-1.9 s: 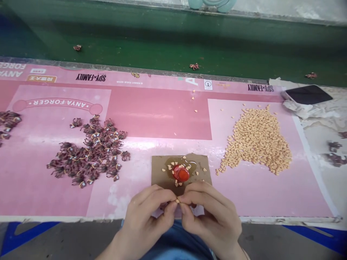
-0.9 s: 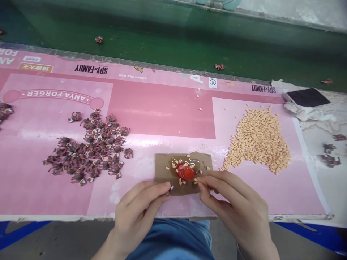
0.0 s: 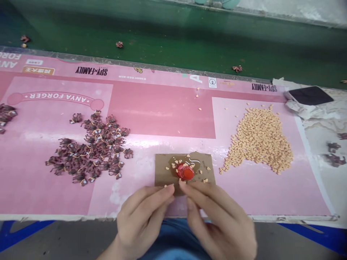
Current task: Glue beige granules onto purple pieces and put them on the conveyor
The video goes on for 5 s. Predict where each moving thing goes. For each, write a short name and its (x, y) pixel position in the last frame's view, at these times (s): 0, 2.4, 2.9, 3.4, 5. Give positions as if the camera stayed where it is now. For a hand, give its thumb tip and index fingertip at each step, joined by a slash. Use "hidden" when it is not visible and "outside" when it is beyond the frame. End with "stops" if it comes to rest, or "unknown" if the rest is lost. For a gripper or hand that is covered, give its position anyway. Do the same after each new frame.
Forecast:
purple plastic piece: hidden (185, 70) (226, 80) (231, 84) hidden
left hand: (163, 195)/(173, 190) (190, 69)/(186, 66) (232, 82)/(228, 82) (231, 86)/(227, 82) (110, 123)/(108, 122)

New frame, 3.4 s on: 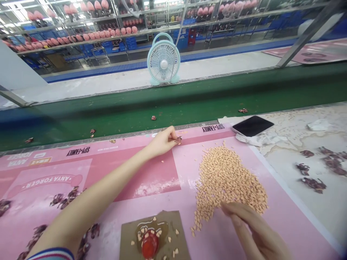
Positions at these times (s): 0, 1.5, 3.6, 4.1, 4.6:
left hand: (180, 141)/(174, 139) (78, 204)/(82, 198) unknown
right hand: (224, 213)/(214, 200) (175, 134)/(177, 129) (147, 126)/(151, 123) (130, 133)/(133, 130) (134, 128)/(138, 126)

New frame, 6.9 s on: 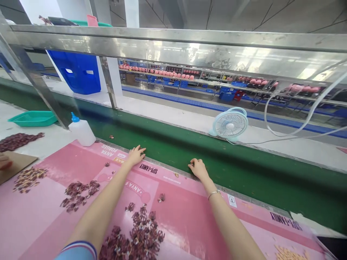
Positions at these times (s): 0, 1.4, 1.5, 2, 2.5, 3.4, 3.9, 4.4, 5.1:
white glue bottle with blue nozzle: (82, 131) (82, 131) (82, 131) (82, 131) (82, 131) (82, 131) (95, 130) (108, 128) outside
left hand: (146, 152)/(145, 148) (151, 199)/(150, 198) (151, 205)/(151, 203) (166, 163)/(165, 158) (172, 162)/(171, 158) (116, 173)/(115, 166) unknown
right hand: (186, 163)/(188, 160) (159, 172)/(159, 165) (164, 165)/(165, 160) (163, 162)/(164, 158) (169, 164)/(170, 161) (175, 167)/(176, 164) (135, 167)/(136, 164) (134, 155)/(136, 149) outside

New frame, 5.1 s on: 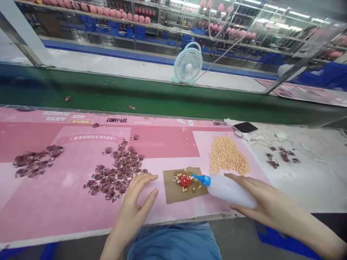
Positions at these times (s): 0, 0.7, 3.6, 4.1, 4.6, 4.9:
white glue bottle with blue nozzle: (228, 188) (223, 188) (49, 120) stops
left hand: (151, 188)/(155, 179) (140, 196)/(144, 195) unknown
right hand: (233, 197)/(224, 175) (234, 193)/(219, 178) (113, 111)/(114, 108) (147, 142)/(145, 137) (233, 178)/(226, 174) (217, 178)/(212, 178)

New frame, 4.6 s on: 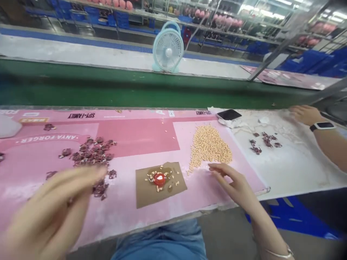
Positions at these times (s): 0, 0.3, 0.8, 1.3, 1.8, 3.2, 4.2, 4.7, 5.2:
purple plastic piece: hidden hidden hidden (152, 188) (152, 192) (142, 191) (150, 195) (148, 193) (151, 198)
beige granule: hidden hidden hidden hidden (155, 195) (167, 180) (154, 194) (151, 192) (154, 195)
right hand: (211, 172)/(205, 168) (196, 174)/(192, 174) (195, 168)/(192, 174) (154, 191)/(158, 202) (162, 191)/(156, 194) (171, 176)/(168, 180) (160, 188)/(156, 195) (161, 200)/(151, 194) (167, 199)/(152, 195)

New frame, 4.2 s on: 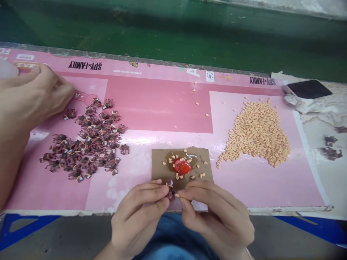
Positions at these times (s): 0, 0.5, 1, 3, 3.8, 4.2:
purple plastic piece: (170, 191) (169, 190) (171, 193) (181, 209) (158, 56) (160, 39)
beige granule: (177, 195) (172, 188) (177, 195) (180, 205) hidden hidden
left hand: (166, 198)/(171, 206) (158, 194)/(171, 192) (160, 197)/(171, 207) (182, 213)/(165, 204) (145, 72)/(137, 72) (157, 42)/(151, 40)
right hand: (187, 187)/(181, 199) (187, 204)/(172, 192) (196, 204)/(175, 196) (193, 208)/(186, 218) (274, 180)/(250, 171) (310, 172)/(284, 196)

